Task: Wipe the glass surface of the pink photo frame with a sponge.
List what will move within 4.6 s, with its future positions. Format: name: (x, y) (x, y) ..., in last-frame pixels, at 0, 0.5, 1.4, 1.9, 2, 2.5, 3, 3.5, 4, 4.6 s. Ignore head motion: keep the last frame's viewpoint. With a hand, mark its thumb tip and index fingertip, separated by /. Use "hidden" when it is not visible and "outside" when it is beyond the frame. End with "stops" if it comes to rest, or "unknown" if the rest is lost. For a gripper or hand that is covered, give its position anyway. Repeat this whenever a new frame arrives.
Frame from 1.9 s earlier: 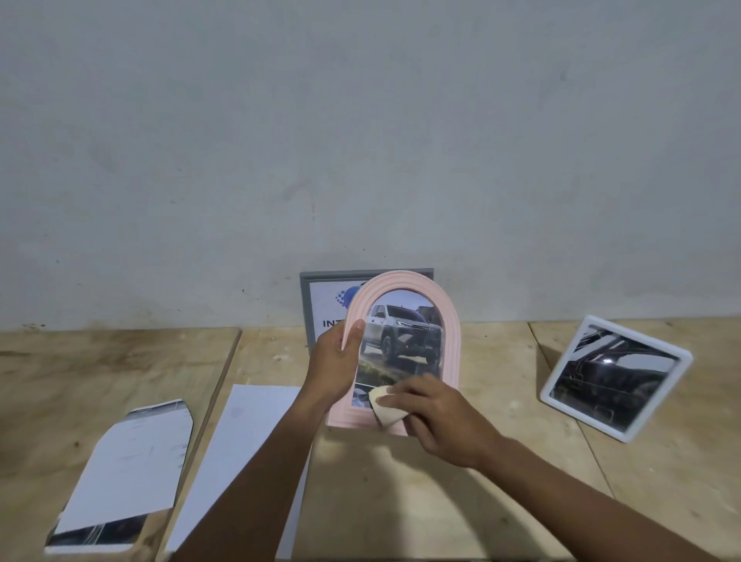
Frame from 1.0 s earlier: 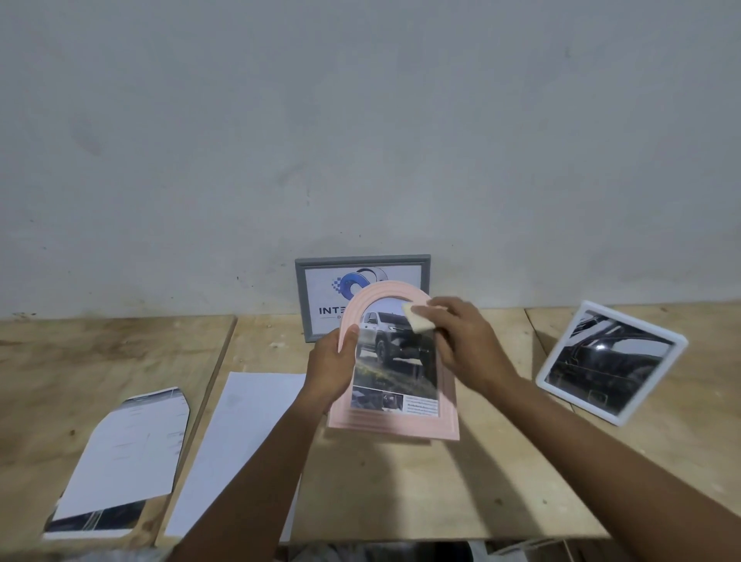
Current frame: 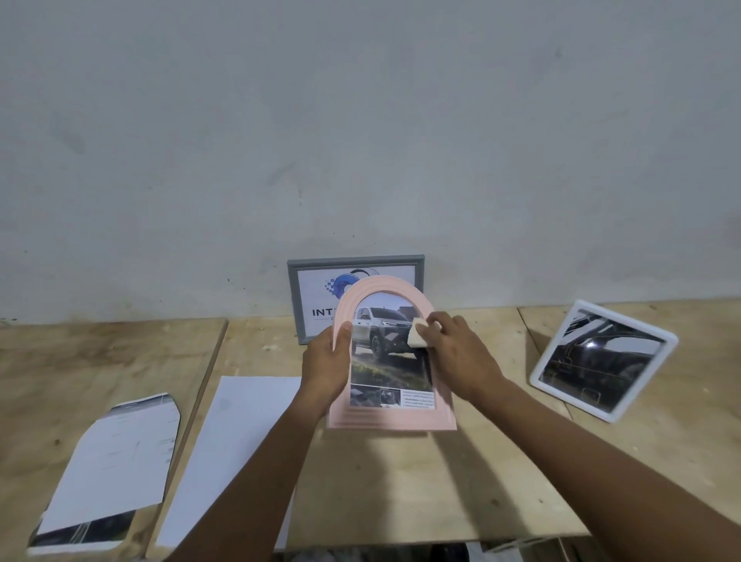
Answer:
pink arched photo frame: (389, 352) (385, 357) (397, 355) (387, 359) (386, 356) (388, 350) (400, 343) (396, 337) (388, 331) (387, 338)
thin beige sponge cloth: (419, 334) (418, 335) (418, 312) (421, 400) (422, 387) (414, 347) (400, 295) (400, 361) (386, 380) (370, 385)
right hand: (436, 351)/(425, 333) (431, 347)/(420, 333) (438, 321)/(432, 312) (431, 407)/(428, 399) (431, 393)/(425, 389) (426, 366)/(423, 346) (417, 304)/(401, 296) (422, 369)/(400, 362) (407, 393)/(381, 381) (382, 401)/(362, 383)

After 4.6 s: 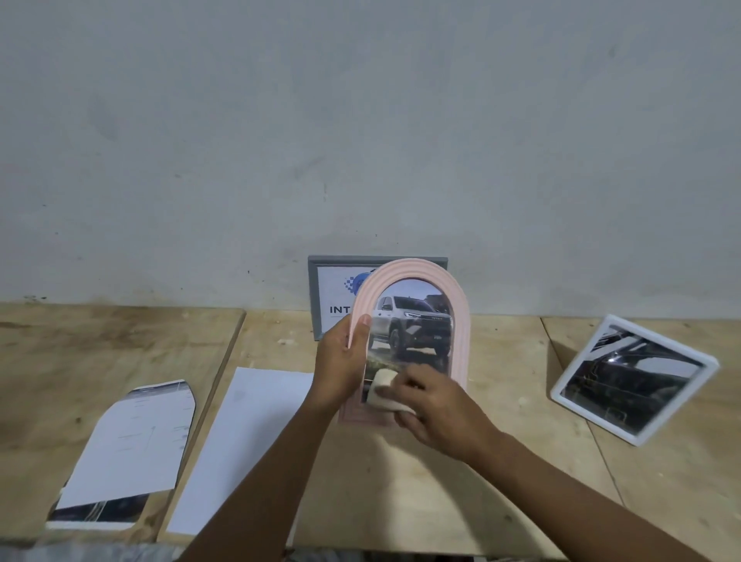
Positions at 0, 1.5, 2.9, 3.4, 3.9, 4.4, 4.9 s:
pink arched photo frame: (408, 343) (415, 340) (416, 354) (419, 344) (424, 352) (414, 353) (417, 359)
thin beige sponge cloth: (388, 390) (420, 361) (407, 346) (406, 336) (432, 305) (389, 373) (397, 394)
right hand: (400, 408)/(380, 388) (418, 364)/(412, 340) (419, 343)/(421, 326) (412, 353)/(408, 330) (453, 323)/(437, 306) (410, 386)/(391, 372) (392, 410)/(375, 393)

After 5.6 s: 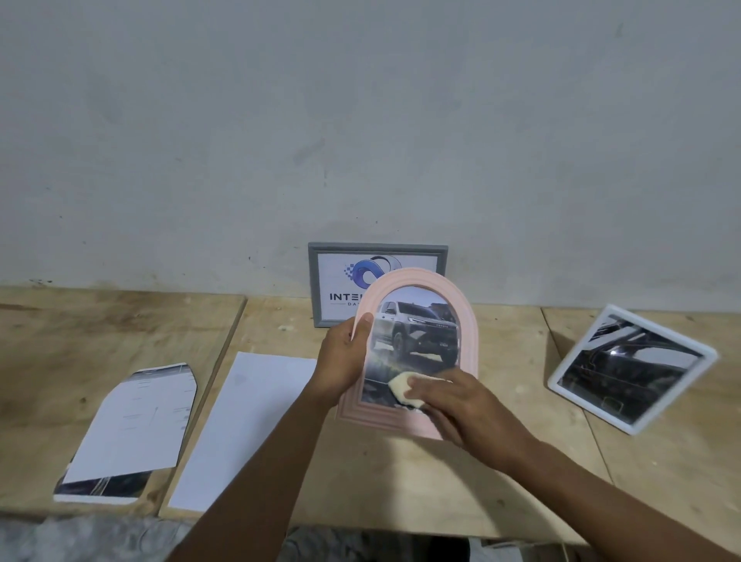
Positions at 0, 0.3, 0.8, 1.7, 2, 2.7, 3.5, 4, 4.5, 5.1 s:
pink arched photo frame: (411, 351) (421, 356) (417, 375) (405, 329) (405, 336) (414, 330) (413, 302) (418, 312) (413, 323) (412, 306)
thin beige sponge cloth: (411, 388) (445, 309) (457, 325) (368, 375) (369, 394) (419, 400) (396, 372) (368, 366) (405, 377) (395, 362)
left hand: (366, 313)/(369, 342) (381, 310)/(383, 332) (398, 319)/(399, 336) (356, 295)/(369, 309) (357, 300)/(367, 313) (385, 300)/(383, 328) (349, 277)/(358, 314) (350, 280)/(356, 316) (349, 289)/(347, 328) (353, 302)/(353, 329)
right hand: (427, 401)/(411, 386) (463, 335)/(448, 311) (466, 339)/(455, 331) (371, 388)/(369, 364) (367, 414)/(367, 383) (409, 409)/(419, 388) (387, 389)/(403, 356) (368, 377)/(378, 354) (409, 387)/(414, 366) (399, 375)/(398, 351)

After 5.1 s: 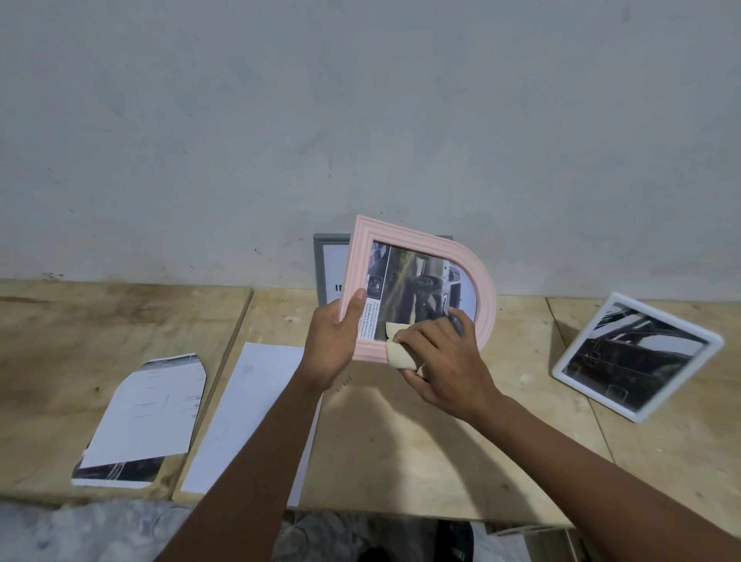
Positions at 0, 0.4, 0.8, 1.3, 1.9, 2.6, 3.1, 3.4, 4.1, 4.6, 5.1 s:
pink arched photo frame: (417, 294) (423, 300) (421, 305) (434, 301) (436, 301) (440, 325) (442, 309) (425, 284) (393, 290) (399, 302) (405, 304)
thin beige sponge cloth: (401, 349) (380, 342) (421, 353) (422, 326) (411, 336) (393, 354) (424, 356) (415, 328) (400, 351) (406, 378) (397, 372)
left hand: (359, 290)/(359, 318) (368, 294)/(364, 323) (360, 294)/(355, 324) (368, 295)/(363, 329) (367, 292)/(370, 318) (375, 307)/(361, 342) (378, 295)/(366, 331) (377, 283)/(391, 301) (346, 288)/(353, 297) (338, 280)/(355, 297) (344, 281)/(364, 297)
right hand: (405, 362)/(404, 338) (402, 360)/(382, 342) (441, 364)/(421, 351) (448, 342)/(426, 325) (428, 343)/(413, 334) (408, 357)/(389, 359) (425, 378)/(425, 354) (395, 340)/(408, 321) (384, 370)/(401, 348) (397, 395)/(410, 372) (381, 389)/(401, 367)

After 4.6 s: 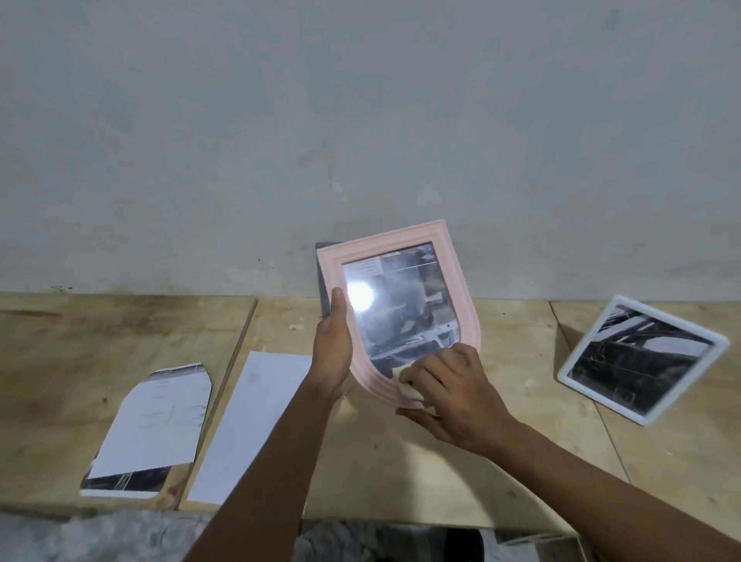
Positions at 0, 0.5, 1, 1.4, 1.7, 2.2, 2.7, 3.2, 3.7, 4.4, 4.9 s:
pink arched photo frame: (401, 308) (407, 309) (409, 325) (423, 313) (421, 319) (439, 326) (426, 324) (422, 325) (418, 321) (392, 316) (386, 331)
thin beige sponge cloth: (409, 384) (400, 376) (415, 393) (408, 372) (419, 381) (402, 309) (377, 332) (387, 371) (419, 369) (469, 384) (454, 425)
left hand: (339, 287)/(357, 304) (345, 288)/(366, 304) (353, 288)/(368, 315) (359, 300)/(379, 316) (358, 304)/(376, 320) (372, 308)/(390, 321) (360, 298)/(373, 316) (359, 302)/(369, 320) (365, 294)/(376, 310) (349, 278)/(355, 293) (387, 282)/(382, 292)
right hand: (399, 401)/(412, 377) (384, 395)/(403, 373) (403, 409)/(416, 384) (395, 394)/(411, 366) (413, 398)/(420, 380) (405, 314)/(404, 315) (391, 332)/(376, 333) (403, 370)/(387, 374) (411, 396)/(421, 371) (475, 394)/(465, 377) (475, 370)/(482, 341)

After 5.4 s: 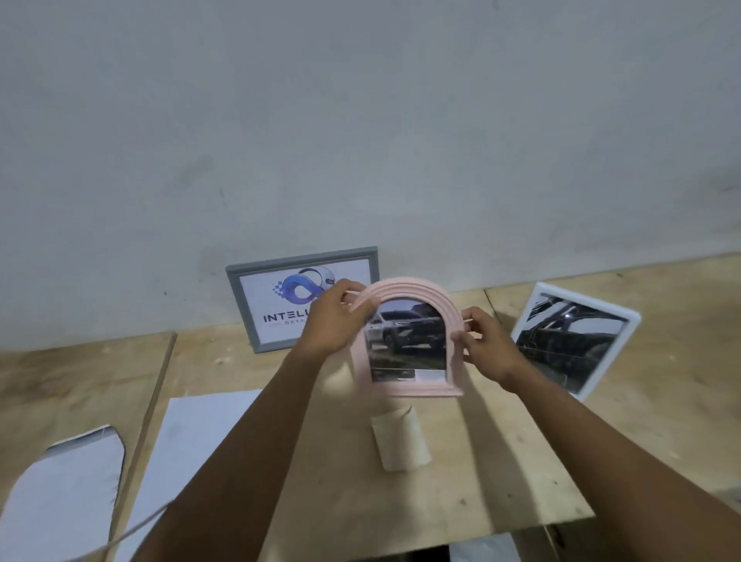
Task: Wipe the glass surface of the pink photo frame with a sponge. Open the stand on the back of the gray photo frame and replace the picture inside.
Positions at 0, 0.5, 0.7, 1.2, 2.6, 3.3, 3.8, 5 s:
pink arched photo frame: (406, 340) (444, 288) (449, 280) (447, 274) stops
thin beige sponge cloth: (401, 439) (401, 439) (401, 439) (401, 439) (401, 439) (418, 466) (318, 456) (316, 476)
gray rectangular photo frame: (306, 299) (306, 299) (306, 299) (306, 299) (374, 329) (480, 363) (434, 357) (419, 417)
left hand: (377, 298)/(368, 295) (403, 274)/(404, 280) (404, 271)/(407, 273) (369, 293)/(368, 287) (290, 361)/(299, 370) (410, 461)/(398, 433) (305, 468)/(294, 461) (349, 383)/(361, 378)
right hand: (452, 332)/(451, 327) (488, 277)/(487, 268) (491, 269)/(491, 257) (435, 306)/(440, 306) (446, 301)/(443, 290) (568, 341)/(564, 323) (520, 335)/(514, 319) (425, 339)/(447, 299)

